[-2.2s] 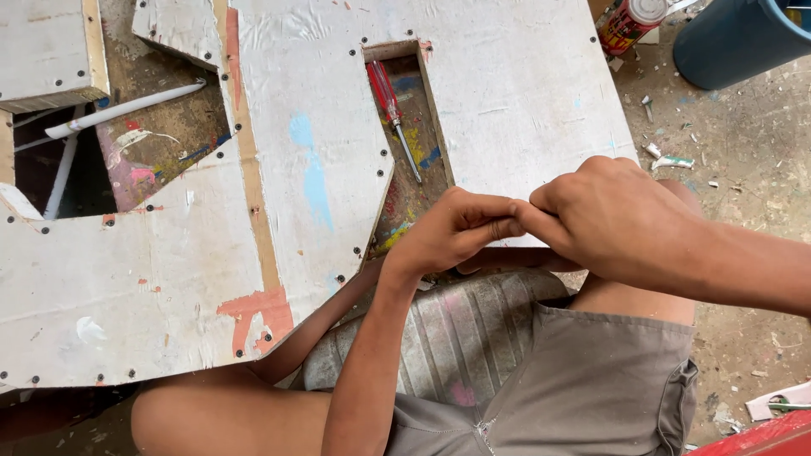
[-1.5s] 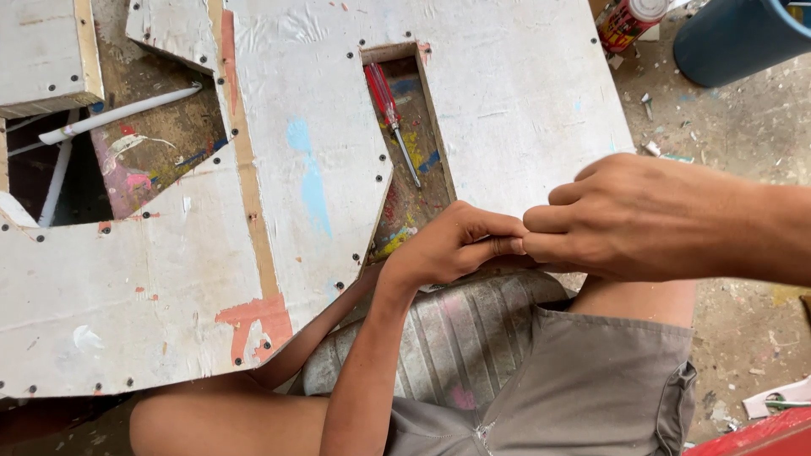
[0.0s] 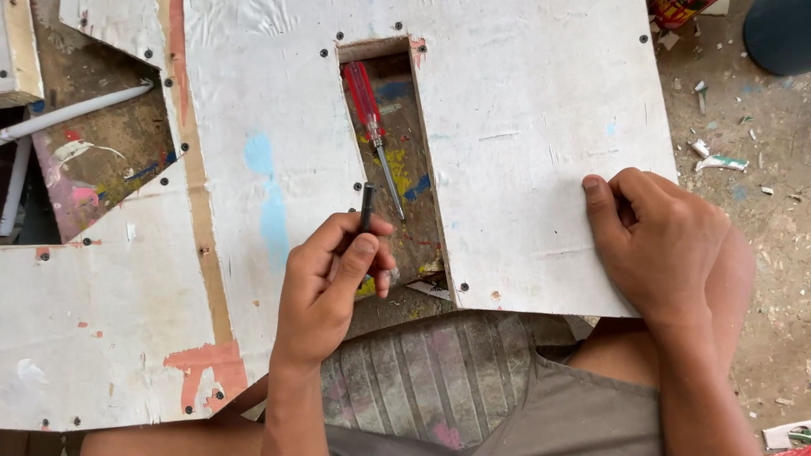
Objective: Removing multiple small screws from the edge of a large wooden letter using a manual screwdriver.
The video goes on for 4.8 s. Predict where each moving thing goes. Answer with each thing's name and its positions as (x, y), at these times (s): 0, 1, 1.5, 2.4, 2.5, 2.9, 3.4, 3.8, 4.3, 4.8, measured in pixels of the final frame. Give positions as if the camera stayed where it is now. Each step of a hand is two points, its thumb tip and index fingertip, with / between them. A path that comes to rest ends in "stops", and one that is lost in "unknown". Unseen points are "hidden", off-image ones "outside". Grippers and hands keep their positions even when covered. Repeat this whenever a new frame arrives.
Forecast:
black drill bit: (366, 213) (499, 288) (443, 261) (478, 266) (489, 280) (515, 286) (527, 295) hidden hidden hidden
left hand: (371, 239)/(390, 237) (501, 303)/(510, 310) (461, 271)/(459, 256) (494, 277)/(494, 262) (498, 287)/(506, 277) (520, 298)/(512, 290) (544, 305)/(508, 317) (517, 309)/(516, 305) (507, 303)/(516, 315) (527, 326)/(545, 285)
right hand: (595, 177)/(625, 222) (596, 174)/(634, 225) (598, 182)/(627, 219) (602, 170)/(625, 213) (604, 172)/(637, 224) (602, 170)/(628, 215) (620, 207)/(612, 212) (547, 319)/(515, 289) (547, 305)/(547, 324) (518, 298)/(587, 332)

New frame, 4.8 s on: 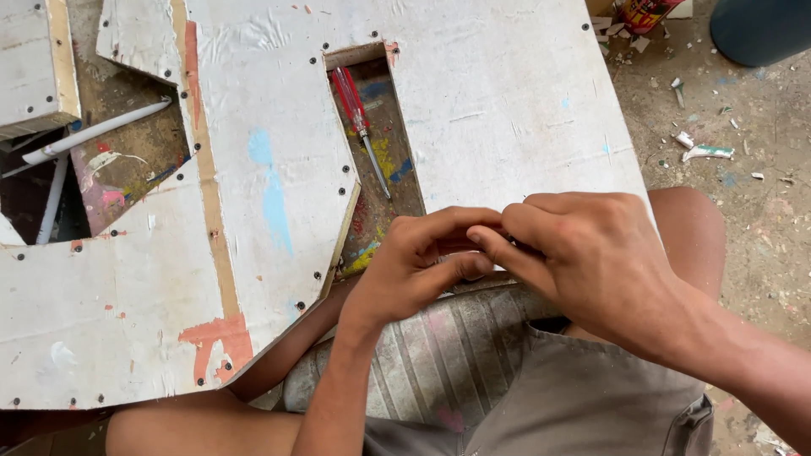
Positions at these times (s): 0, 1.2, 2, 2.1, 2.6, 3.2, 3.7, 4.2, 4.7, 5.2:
left hand: (490, 262)/(503, 225) (480, 236)/(491, 254) (474, 250)/(478, 255) (472, 251)/(475, 260) (465, 249)/(458, 268) (457, 252)/(443, 276) (453, 246)/(454, 273) (484, 268)/(471, 262) (475, 259)/(457, 268) (466, 259)/(462, 268)
right hand: (478, 234)/(541, 259) (484, 239)/(482, 232) (450, 244)/(502, 252) (449, 252)/(503, 250) (472, 250)/(479, 254) (475, 247)/(480, 253) (461, 248)/(489, 253) (453, 238)/(520, 257) (490, 244)/(506, 245) (496, 248)/(501, 251)

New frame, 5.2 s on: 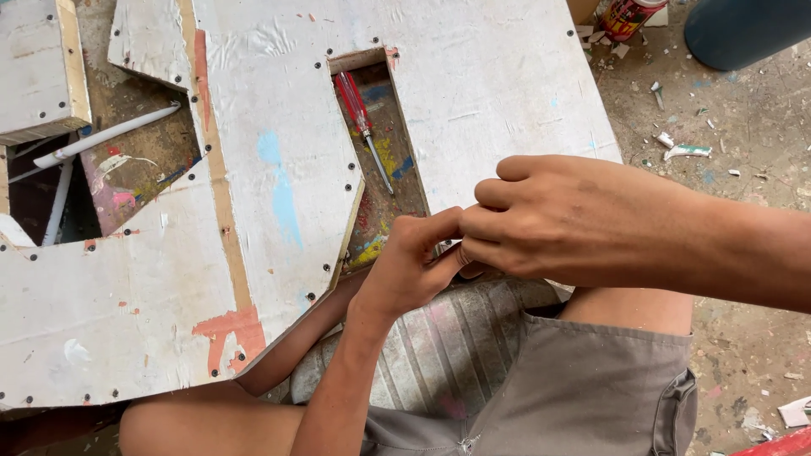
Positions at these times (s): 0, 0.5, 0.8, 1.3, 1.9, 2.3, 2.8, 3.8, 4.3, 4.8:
left hand: (471, 245)/(468, 252) (486, 243)/(459, 254) (474, 233)/(456, 256) (485, 241)/(494, 254) (505, 243)/(498, 224) (496, 212)/(511, 239) (512, 213)/(523, 256) (517, 225)/(506, 256) (511, 225)/(516, 261) (515, 215)/(529, 241)
right hand: (499, 232)/(504, 235) (509, 238)/(507, 243) (489, 233)/(494, 234) (475, 230)/(531, 250) (496, 223)/(541, 221) (531, 199)/(554, 235) (534, 201)/(564, 237) (526, 207)/(543, 237) stops

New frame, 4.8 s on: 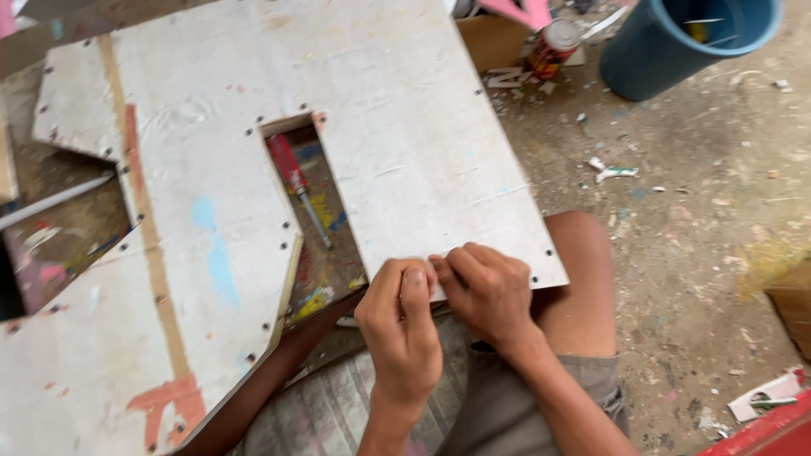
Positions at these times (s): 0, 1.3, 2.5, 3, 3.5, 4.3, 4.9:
black drill bit: hidden hidden hidden hidden (370, 343) (354, 270) (340, 202)
left hand: (413, 269)/(434, 289) (388, 270)/(418, 291) (430, 266)/(413, 312) (313, 328)/(311, 360) (374, 329)/(379, 331) (369, 322)/(384, 322) (259, 181)/(273, 165)
right hand: (438, 254)/(460, 281) (437, 255)/(463, 281) (436, 253)/(455, 279) (434, 262)/(458, 284) (468, 243)/(481, 281) (461, 238)/(469, 270) (461, 246)/(479, 281)

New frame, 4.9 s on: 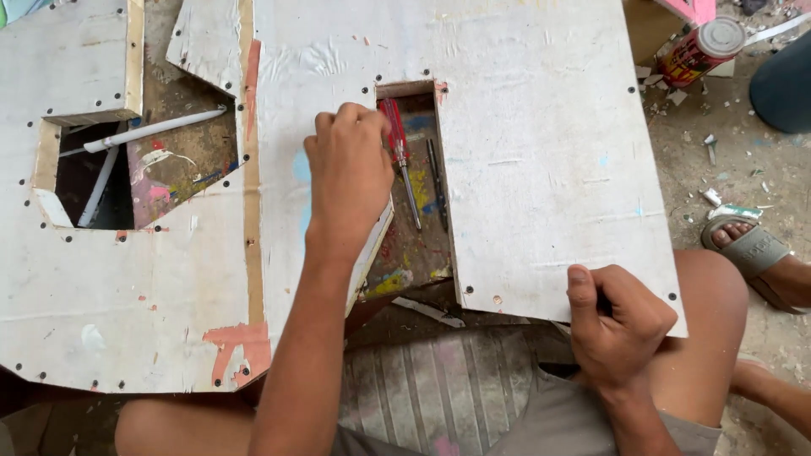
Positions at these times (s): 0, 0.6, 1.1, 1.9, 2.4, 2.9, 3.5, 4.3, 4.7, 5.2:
small black screw: hidden hidden (497, 301) hidden hidden (519, 314) (523, 341) (493, 301) hidden hidden
left hand: (367, 146)/(384, 132) (397, 185)/(397, 176) (490, 307)/(490, 304) (505, 291)/(480, 300) (507, 293)/(486, 305) (517, 292)/(503, 316) (516, 328)/(518, 330) (483, 304)/(481, 307) (502, 297)/(496, 306) (508, 288)/(496, 310)
right hand: (582, 267)/(589, 310) (579, 264)/(573, 302) (581, 265)/(574, 304) (578, 264)/(575, 304) (577, 266)/(573, 302) (560, 272)/(557, 296) (525, 347)/(531, 341) (582, 296)/(576, 300) (577, 298)/(570, 293) (574, 299)/(566, 292)

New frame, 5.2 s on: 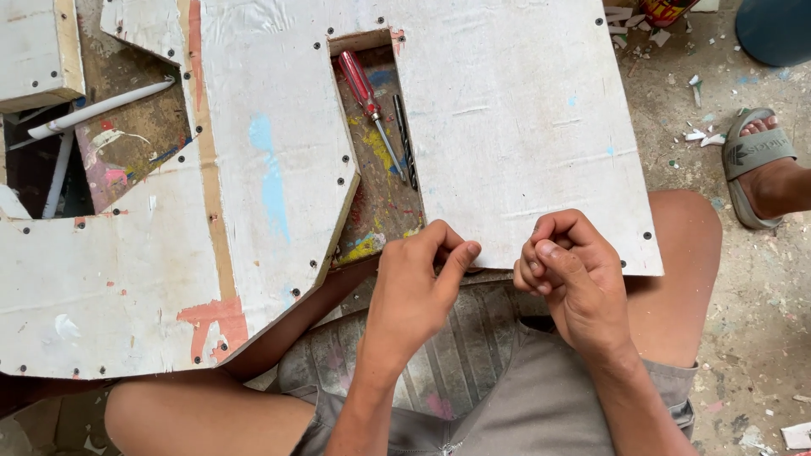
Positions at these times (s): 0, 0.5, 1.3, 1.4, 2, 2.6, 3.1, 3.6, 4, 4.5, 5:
red-handled screwdriver: (375, 115) (375, 115) (368, 111) (370, 111) (518, 229) (530, 278) (511, 274) (477, 276) (491, 271) (474, 284) (488, 265)
small black screw: hidden hidden hidden hidden (467, 256) (467, 256) (463, 258) (459, 265) (462, 265) (453, 265) (461, 260)
left hand: (475, 238)/(465, 262) (475, 242)/(460, 266) (468, 251)/(441, 286) (468, 249)/(437, 286) (449, 254)/(452, 272) (451, 252)/(459, 270) (450, 250)/(454, 273) (451, 250)/(448, 281) (453, 250)/(446, 283) (449, 246)/(447, 277) (452, 246)/(454, 278)
right hand: (542, 244)/(535, 238) (526, 236)/(519, 235) (363, 100)/(374, 76) (369, 99)/(380, 94) (513, 217)/(522, 206) (529, 291)/(545, 261) (507, 284)/(520, 253) (503, 283)/(490, 235) (478, 268)/(534, 249) (539, 293)/(499, 252) (504, 248)/(543, 237)

